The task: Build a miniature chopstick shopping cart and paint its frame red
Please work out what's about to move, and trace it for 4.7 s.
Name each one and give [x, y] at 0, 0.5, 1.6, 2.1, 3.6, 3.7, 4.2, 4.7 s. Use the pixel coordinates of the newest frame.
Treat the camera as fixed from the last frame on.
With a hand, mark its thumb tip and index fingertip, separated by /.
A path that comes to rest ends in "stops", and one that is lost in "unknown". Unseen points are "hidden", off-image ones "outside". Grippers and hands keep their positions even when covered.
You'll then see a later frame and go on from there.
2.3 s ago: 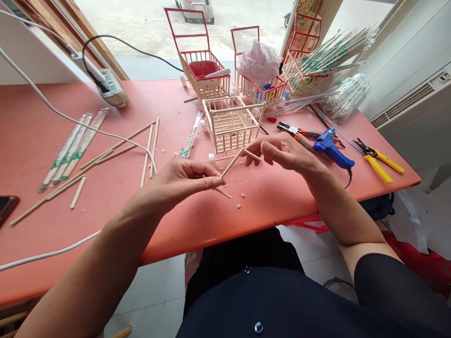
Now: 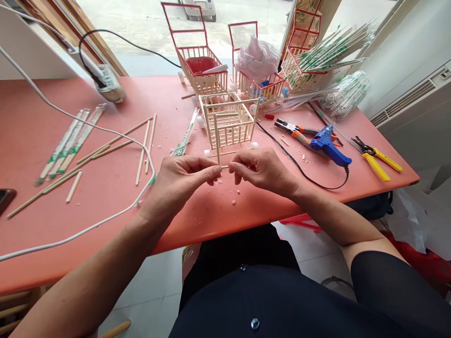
U-shaped chopstick handle frame: [217, 141] [219, 144] [214, 142] [216, 145] [216, 145] [218, 145] [217, 145] [232, 158]
left hand: [225, 168]/[222, 173] [226, 163]/[220, 169] [231, 168]/[221, 169] [230, 166]/[222, 170] [232, 169]/[225, 174] [232, 169]/[225, 173] [233, 170]/[225, 174] [237, 181]/[232, 186]

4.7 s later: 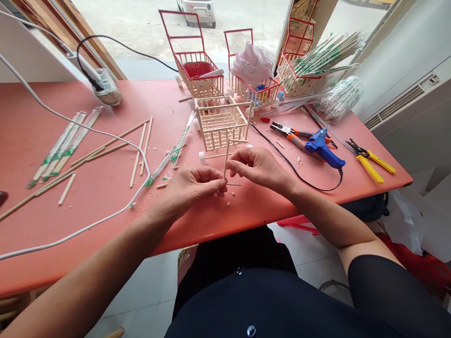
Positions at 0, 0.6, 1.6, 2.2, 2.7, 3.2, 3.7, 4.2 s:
U-shaped chopstick handle frame: [226, 160] [233, 155] [234, 153] [233, 155] [239, 149] [258, 132] [297, 118] [285, 121]
left hand: [231, 183]/[227, 188] [236, 185]/[229, 184] [223, 177]/[226, 176] [223, 178]/[225, 180] [222, 171]/[213, 160] [231, 166]/[225, 174] [188, 162]/[171, 157] [151, 121]/[150, 126]
right hand: [221, 163]/[229, 174] [222, 155]/[233, 167] [222, 152]/[232, 165] [221, 155]/[232, 167] [229, 143]/[238, 160] [257, 123]/[257, 146] [295, 98]/[292, 130] [280, 106]/[279, 133]

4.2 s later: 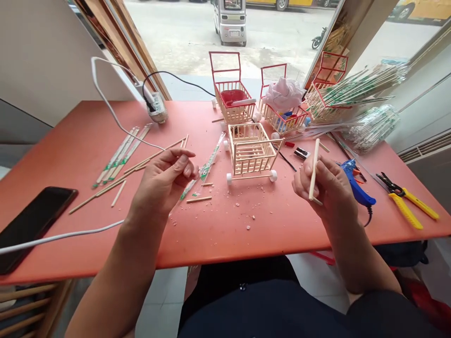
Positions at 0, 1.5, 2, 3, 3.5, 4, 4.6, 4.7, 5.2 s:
U-shaped chopstick handle frame: [314, 169] [294, 169] [292, 173] [275, 173] [266, 179] [252, 168] [272, 172] stops
empty clear and green chopstick wrappers: [206, 167] [186, 137] [221, 150] stops
left hand: [195, 156]/[191, 156] [180, 157]/[185, 151] [198, 153]/[199, 144] [244, 178]/[244, 181] [269, 200]/[263, 210] [256, 191]/[253, 200] [263, 201]/[258, 198] [260, 199]/[256, 196] [259, 202]/[263, 204]
right hand: [312, 159]/[307, 175] [291, 165]/[292, 177] [290, 167]/[291, 181] [273, 171]/[278, 186] [260, 179]/[267, 189] [255, 189]/[256, 191] [264, 179]/[267, 190] [262, 180]/[265, 192] [260, 185]/[263, 194]

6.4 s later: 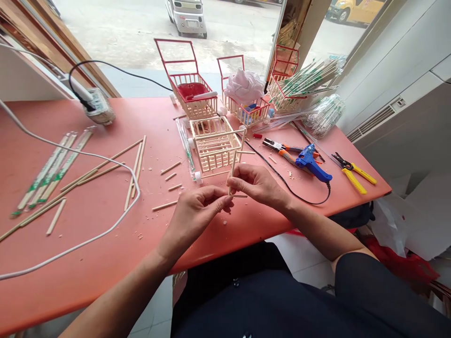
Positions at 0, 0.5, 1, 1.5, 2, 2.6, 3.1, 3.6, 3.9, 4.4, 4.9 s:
U-shaped chopstick handle frame: [233, 172] [229, 176] [222, 192] [215, 196] [218, 199] [220, 204] [214, 200] [206, 186] [211, 167] stops
left hand: [235, 196]/[235, 202] [237, 198]/[234, 202] [219, 179]/[216, 173] [216, 177]/[216, 183] [224, 184]/[223, 188] [221, 183]/[222, 191] [215, 178]/[213, 184] [203, 168]/[200, 169] [225, 188]/[220, 192] [228, 188]/[220, 197] [226, 187]/[219, 196]
right hand: [222, 182]/[234, 189] [219, 189]/[233, 196] [218, 198]/[233, 204] [218, 194]/[223, 187] [225, 179]/[231, 189] [222, 181]/[230, 191] [222, 180]/[224, 185] [220, 199]/[223, 202] [223, 187]/[227, 192] [221, 188]/[228, 193] [225, 185]/[228, 193]

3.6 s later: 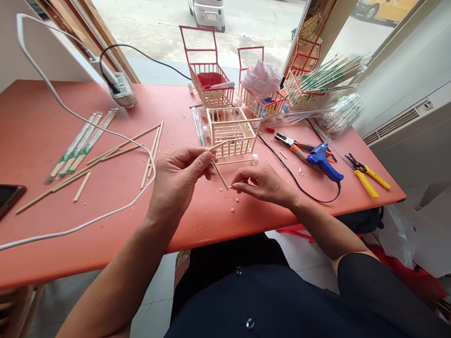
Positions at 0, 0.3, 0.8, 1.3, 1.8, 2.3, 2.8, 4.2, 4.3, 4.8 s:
U-shaped chopstick handle frame: [219, 172] [225, 154] [224, 154] [224, 153] [240, 164] [248, 159] [249, 157] [243, 164] [243, 164] [236, 176]
left hand: [219, 152]/[216, 155] [237, 175]/[232, 179] [239, 176]/[230, 184] [237, 174]/[230, 183] [242, 183]/[238, 190] [247, 184]/[241, 180] [240, 180]/[239, 180] [246, 184]/[240, 189] [246, 186]/[240, 190] [235, 168]/[232, 167]
right hand: [230, 187]/[233, 190] [235, 175]/[238, 180] [232, 175]/[238, 182] [236, 173]/[238, 181] [235, 173]/[240, 176] [242, 160]/[248, 170] [244, 158]/[248, 171] [233, 167]/[241, 178] [233, 167]/[241, 178] [229, 179]/[239, 189]

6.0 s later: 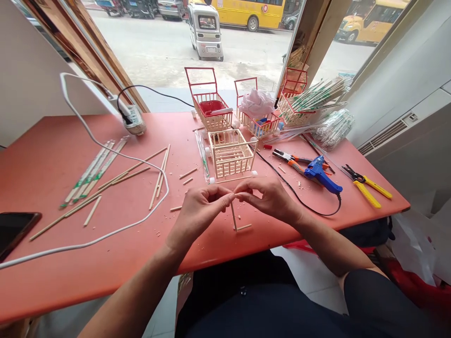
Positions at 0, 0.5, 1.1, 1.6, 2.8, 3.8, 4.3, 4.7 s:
U-shaped chopstick handle frame: [233, 213] [234, 217] [243, 187] [240, 177] [235, 181] [236, 183] [233, 182] [232, 182]
left hand: [241, 194]/[234, 203] [243, 196]/[234, 203] [242, 194]/[238, 202] [232, 191]/[229, 197] [224, 191]/[220, 198] [214, 187]/[213, 194] [217, 189]/[215, 195] [223, 187]/[215, 200]
right hand: [233, 195]/[235, 198] [235, 194]/[238, 202] [254, 165]/[254, 174] [254, 164]/[253, 172] [250, 170]/[254, 179] [258, 177]/[256, 179] [248, 176]/[252, 184] [247, 175]/[253, 186]

